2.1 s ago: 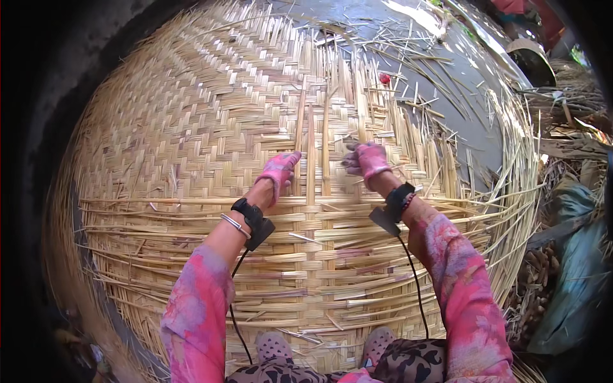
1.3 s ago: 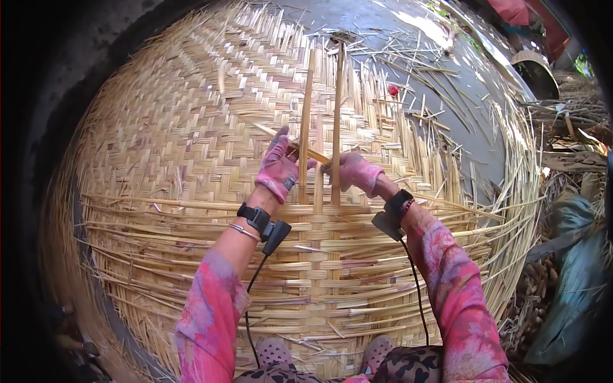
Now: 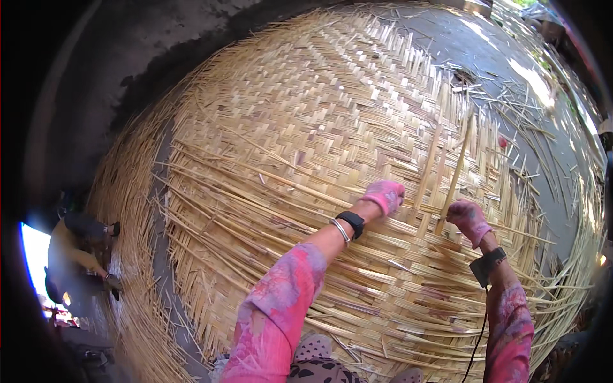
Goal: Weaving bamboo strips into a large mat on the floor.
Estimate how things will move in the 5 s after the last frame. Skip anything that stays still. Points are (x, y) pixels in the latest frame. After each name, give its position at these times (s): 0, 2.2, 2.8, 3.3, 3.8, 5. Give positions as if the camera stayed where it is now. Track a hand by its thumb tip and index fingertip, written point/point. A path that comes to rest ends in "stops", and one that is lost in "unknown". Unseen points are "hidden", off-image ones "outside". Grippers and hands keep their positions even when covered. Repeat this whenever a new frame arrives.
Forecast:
long bamboo weft strip: (421, 208) (424, 213) (425, 209) (422, 207) (425, 209) (413, 221)
flat bamboo warp strip: (460, 168) (460, 168) (460, 168) (460, 168) (454, 170) (445, 180)
left hand: (397, 201)/(394, 196) (400, 204)/(393, 203) (401, 200)/(392, 196) (400, 198)/(389, 196) (428, 223)/(420, 223) (382, 205)/(378, 204)
right hand: (443, 218)/(444, 213) (445, 220)/(446, 218) (443, 213)/(447, 212) (440, 217)/(443, 217) (439, 217)/(442, 218) (440, 231)/(440, 229)

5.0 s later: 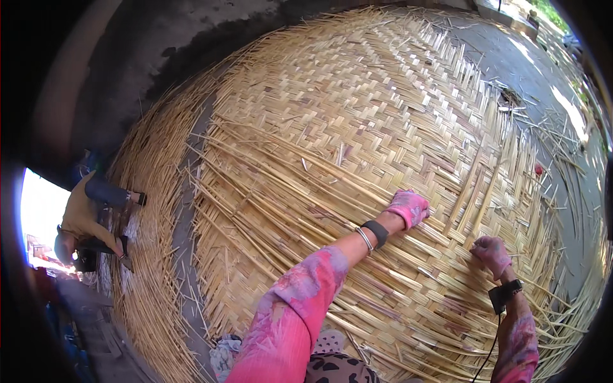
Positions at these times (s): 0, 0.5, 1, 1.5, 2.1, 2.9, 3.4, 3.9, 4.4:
long bamboo weft strip: (448, 235) (448, 233) (451, 241) (455, 246) hidden hidden hidden hidden hidden
left hand: (422, 213)/(417, 212) (425, 210)/(420, 209) (433, 230)/(433, 220) (432, 268)/(449, 243) (398, 330)/(413, 320) outside outside outside/(386, 380) outside/(388, 381)
right hand: (470, 249)/(471, 247) (471, 250)/(470, 248) (466, 249)/(465, 248) (506, 264)/(505, 259) outside outside outside outside outside

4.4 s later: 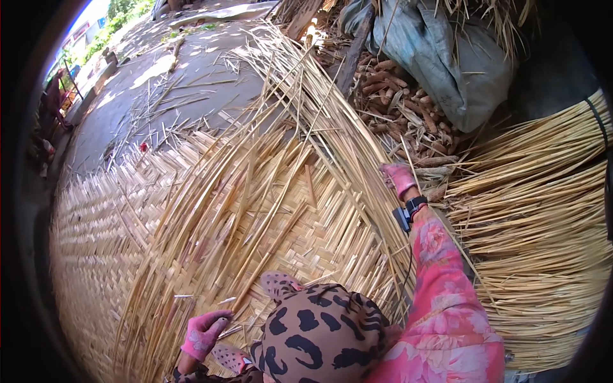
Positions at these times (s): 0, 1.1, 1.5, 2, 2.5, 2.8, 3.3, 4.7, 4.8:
long bamboo weft strip: hidden hidden hidden hidden (452, 119) (514, 68) (103, 190) (115, 340) (118, 326)
left hand: (221, 323)/(225, 315) (218, 321)/(221, 312) (217, 321)/(221, 313) (216, 323)/(220, 314) (219, 321)/(223, 312) (204, 306)/(208, 297) (123, 304)/(121, 283) (120, 334)/(107, 327) (115, 344)/(107, 337)
right hand: (376, 165)/(374, 170) (370, 174)/(373, 177) (367, 171)/(370, 171) (372, 170)/(371, 172) (442, 122)/(446, 129) (525, 44)/(518, 35) (93, 163)/(91, 172) (120, 327)/(122, 322) (121, 310)/(123, 306)

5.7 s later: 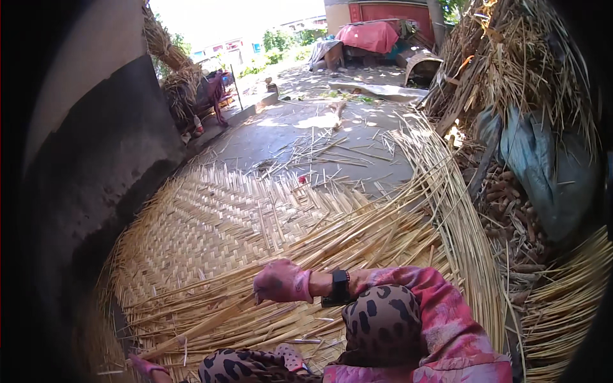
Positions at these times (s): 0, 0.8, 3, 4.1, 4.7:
long bamboo weft strip: (244, 304) (257, 288) (241, 289) (239, 278) (252, 261)
left hand: (138, 371)/(126, 365) (149, 332)/(129, 321) (225, 295)/(216, 286) (215, 290)/(214, 286) (226, 286)/(216, 283)
right hand: (253, 294)/(256, 292) (274, 282)/(272, 280) (253, 285)/(256, 283) (243, 276)/(258, 269) (267, 247)/(282, 249)

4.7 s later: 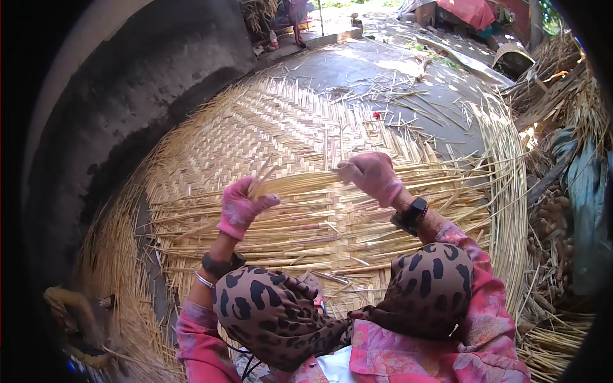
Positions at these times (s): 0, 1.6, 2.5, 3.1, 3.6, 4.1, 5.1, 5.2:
long bamboo weft strip: (311, 178) (323, 198) (323, 183) (333, 187) (354, 188) (374, 185) (355, 177) (363, 181)
left hand: (273, 198)/(262, 193) (310, 201)/(307, 198) (282, 181)/(285, 184) (313, 196)/(313, 196) (324, 196)/(323, 195) (360, 200)/(353, 187) (343, 186)/(339, 184) (348, 187)/(344, 184)
right hand: (333, 166)/(346, 174) (335, 201)/(340, 203) (354, 173)/(365, 177) (344, 183)/(356, 182) (373, 187)/(380, 186) (387, 184)/(391, 183) (473, 119)/(464, 112) (429, 151)/(422, 142)

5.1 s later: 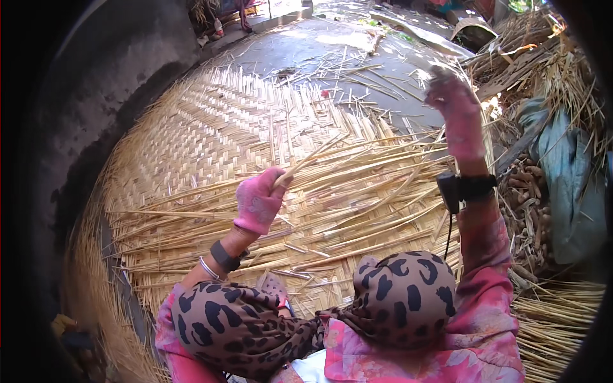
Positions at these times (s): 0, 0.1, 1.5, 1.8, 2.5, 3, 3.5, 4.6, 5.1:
long bamboo weft strip: (299, 167) (309, 171) (291, 117) (258, 128) (248, 131) (276, 156) (281, 159) (293, 160) (285, 166)
flat bamboo warp strip: hidden hidden (279, 149) (279, 149) (272, 130) (272, 126) (266, 134) stops
left hand: (286, 179)/(282, 177) (291, 179)/(287, 176) (246, 139)/(245, 138) (245, 137)/(243, 136) (239, 144)/(237, 142) (266, 160)/(266, 160) (263, 162)/(260, 164) (264, 165)/(263, 170) (266, 167)/(260, 171)
right hand: (435, 90)/(424, 82) (383, 130)/(373, 120) (394, 91)/(397, 88) (309, 136)/(304, 134) (275, 153)/(276, 154) (285, 143)/(283, 139) (304, 148)/(302, 148) (321, 152)/(326, 155) (301, 161)/(308, 161)

